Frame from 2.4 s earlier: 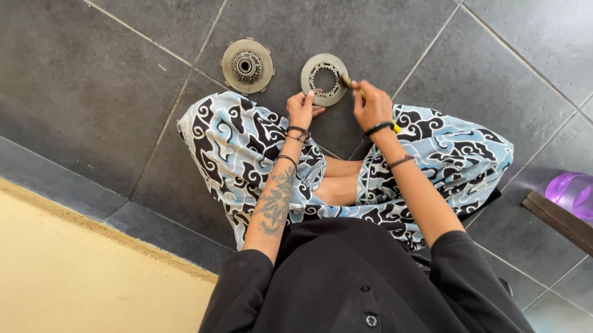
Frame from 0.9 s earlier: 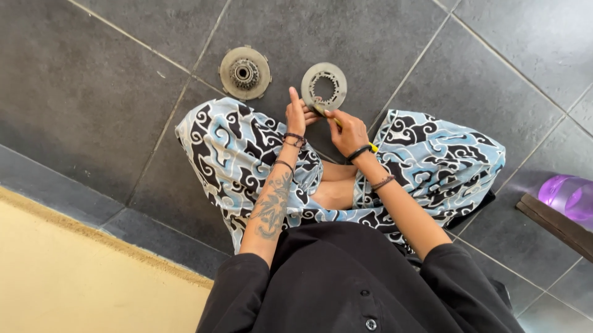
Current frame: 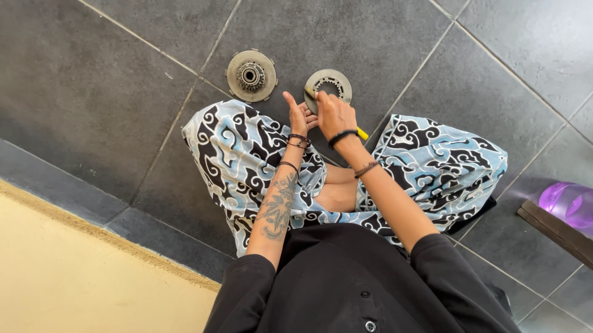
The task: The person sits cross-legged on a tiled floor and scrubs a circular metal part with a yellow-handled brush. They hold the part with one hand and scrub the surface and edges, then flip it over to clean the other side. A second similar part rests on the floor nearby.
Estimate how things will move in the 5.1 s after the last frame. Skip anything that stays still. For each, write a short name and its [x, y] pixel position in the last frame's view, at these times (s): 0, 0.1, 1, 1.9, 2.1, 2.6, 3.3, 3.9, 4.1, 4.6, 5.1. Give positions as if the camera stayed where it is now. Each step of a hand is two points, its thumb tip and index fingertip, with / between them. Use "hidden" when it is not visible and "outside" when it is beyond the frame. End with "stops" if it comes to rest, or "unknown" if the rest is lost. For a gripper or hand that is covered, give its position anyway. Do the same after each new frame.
yellow-handled brush: [313, 94] [314, 106] [312, 86] [315, 112] [316, 93] [325, 107] [344, 106] [348, 90] [346, 77] [349, 78] [348, 83]
left hand: [285, 95]/[312, 109] [284, 94]/[319, 102] [286, 94]/[314, 106] [284, 89]/[325, 97] [285, 95]/[315, 100] [285, 88]/[322, 94] [307, 96]/[315, 96] stops
right hand: [318, 103]/[317, 100] [321, 116]/[320, 113] [318, 94]/[318, 92] [321, 122]/[321, 119] [322, 102]/[322, 99] [331, 116]/[329, 113] [349, 116]/[350, 114] [352, 100]/[352, 98] [351, 87]/[351, 85] [353, 89]/[353, 86] [353, 93]/[354, 91]

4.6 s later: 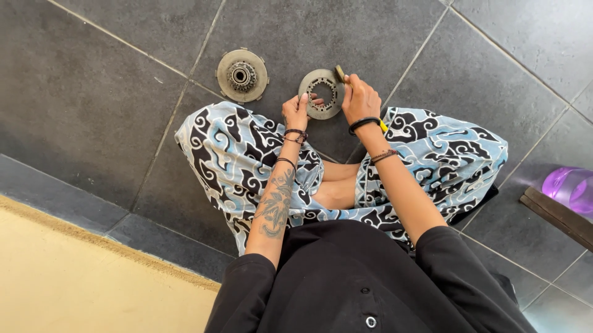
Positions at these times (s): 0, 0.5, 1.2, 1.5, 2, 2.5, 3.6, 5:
yellow-handled brush: [342, 75] [341, 79] [346, 77] [347, 92] [333, 67] [320, 66] [349, 82] [331, 70]
left hand: [304, 95]/[312, 95] [304, 95]/[312, 95] [304, 93]/[310, 95] [304, 96]/[312, 97] [306, 93]/[313, 99] [309, 93]/[309, 108] [310, 105]/[296, 81] [311, 104]/[292, 80]
right hand: [347, 85]/[347, 83] [347, 90]/[348, 88] [350, 88]/[351, 85] [350, 103]/[351, 101] [340, 77]/[340, 76] [329, 75]/[328, 74] [339, 83]/[349, 81] [328, 75]/[340, 75]

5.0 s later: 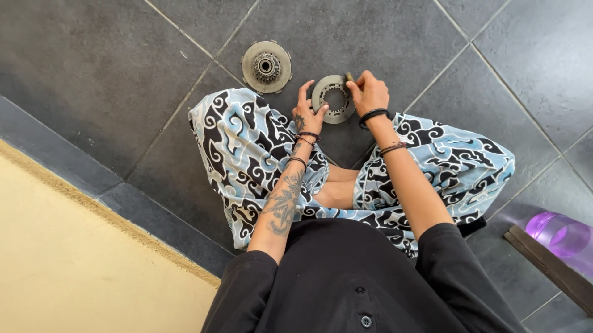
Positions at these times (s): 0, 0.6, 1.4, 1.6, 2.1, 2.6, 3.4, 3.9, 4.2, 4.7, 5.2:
flat metal ring plate with inner teeth: [334, 99] [335, 100] [335, 100] [336, 101] [341, 102] [341, 102] [343, 102] [344, 103] [346, 111] [364, 160] [336, 150]
yellow-handled brush: [350, 79] [350, 102] [351, 100] [355, 94] [365, 113] [363, 119] [363, 121] [362, 122] [400, 100] [430, 152] [383, 170]
left hand: [326, 107]/[313, 81] [327, 107]/[317, 81] [323, 104]/[318, 78] [328, 112]/[318, 80] [337, 122]/[323, 80] [335, 118]/[324, 80] [336, 118]/[325, 81] [338, 120]/[327, 82] [336, 128]/[326, 96] [323, 156]/[369, 121] [300, 155]/[332, 125]
right hand: [347, 83]/[358, 86] [350, 106]/[362, 108] [349, 104]/[360, 107] [351, 99]/[361, 102] [354, 113]/[362, 110] [349, 118]/[357, 120] [351, 124]/[359, 120] [350, 126]/[358, 121] [400, 101]/[396, 97] [396, 160]/[402, 166] [396, 175]/[401, 148]

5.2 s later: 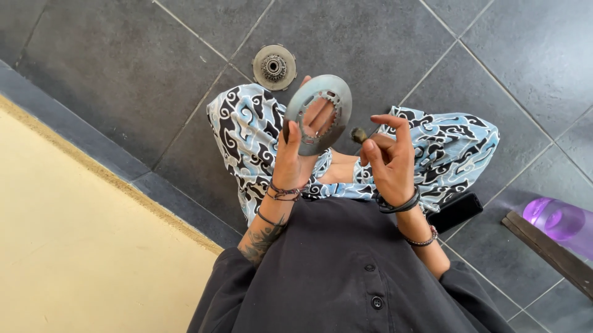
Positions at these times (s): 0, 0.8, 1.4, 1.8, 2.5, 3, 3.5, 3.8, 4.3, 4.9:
flat metal ring plate with inner teeth: [318, 116] [310, 122] [324, 128] [346, 133] [434, 145] [402, 156] [342, 158] [329, 163] [312, 167] [309, 163]
yellow-handled brush: [359, 136] [355, 129] [354, 121] [378, 111] [433, 131] [413, 123] [342, 148] [326, 152] [323, 150] [333, 128]
left hand: [290, 120]/[314, 96] [294, 132]/[300, 96] [304, 136]/[318, 100] [331, 135]/[345, 104] [434, 152]/[444, 125] [376, 176]/[411, 124] [302, 176]/[350, 132] [287, 179]/[337, 138] [272, 188]/[323, 149] [281, 175]/[321, 141]
right hand: [369, 138]/[373, 118] [362, 133]/[363, 124] [361, 134]/[365, 130] [385, 123]/[387, 122] [440, 142]/[441, 142] [420, 139]/[420, 136] [350, 157]/[354, 153] [336, 163]/[340, 159] [329, 159]/[333, 156] [343, 144]/[348, 141]

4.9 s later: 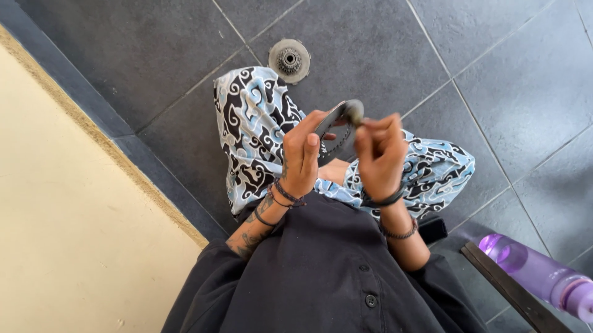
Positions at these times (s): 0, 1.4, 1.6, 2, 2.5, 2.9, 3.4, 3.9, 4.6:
flat metal ring plate with inner teeth: [335, 133] [344, 121] [339, 119] [328, 111] [321, 105] [319, 108] [319, 108] [336, 120] [345, 118]
yellow-handled brush: [354, 113] [360, 106] [354, 118] [344, 123] [339, 128] [348, 115] [324, 134] [378, 138] [384, 133]
left hand: [310, 136]/[347, 117] [333, 116]/[352, 106] [322, 113]/[339, 99] [303, 109]/[314, 91] [289, 105]/[300, 127] [288, 111]/[301, 85] [288, 112]/[296, 86] [285, 113]/[310, 103] [324, 110]/[333, 89]
right hand: [360, 129]/[365, 128] [366, 119]/[369, 120] [359, 129]/[363, 131] [348, 134]/[353, 136] [342, 135]/[348, 136] [354, 127]/[357, 128] [331, 145]/[338, 147] [406, 126]/[383, 108] [359, 134]/[391, 120]

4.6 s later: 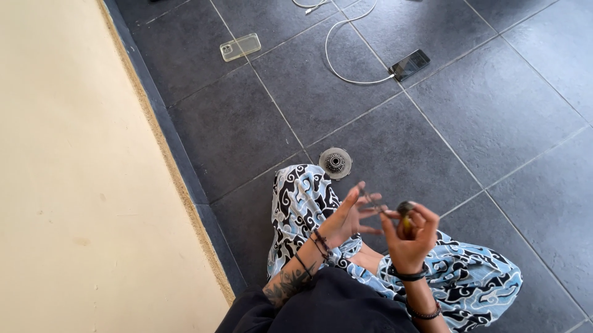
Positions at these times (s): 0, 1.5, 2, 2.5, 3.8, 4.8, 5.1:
flat metal ring plate with inner teeth: [373, 203] [353, 198] [357, 198] [363, 196] [365, 205] [346, 197] [348, 200]
yellow-handled brush: [406, 217] [347, 221] [350, 220] [362, 213] [372, 204] [362, 211] [372, 202]
left hand: [355, 193]/[366, 181] [343, 189]/[362, 168] [351, 193]/[370, 168] [356, 200]/[373, 170] [353, 213]/[380, 176] [338, 205]/[355, 160] [341, 208]/[357, 164]
right hand: [385, 216]/[410, 206] [350, 230]/[354, 227] [354, 229]/[358, 225] [363, 221]/[368, 220] [376, 210]/[380, 205] [363, 220]/[369, 220] [374, 211]/[380, 211]

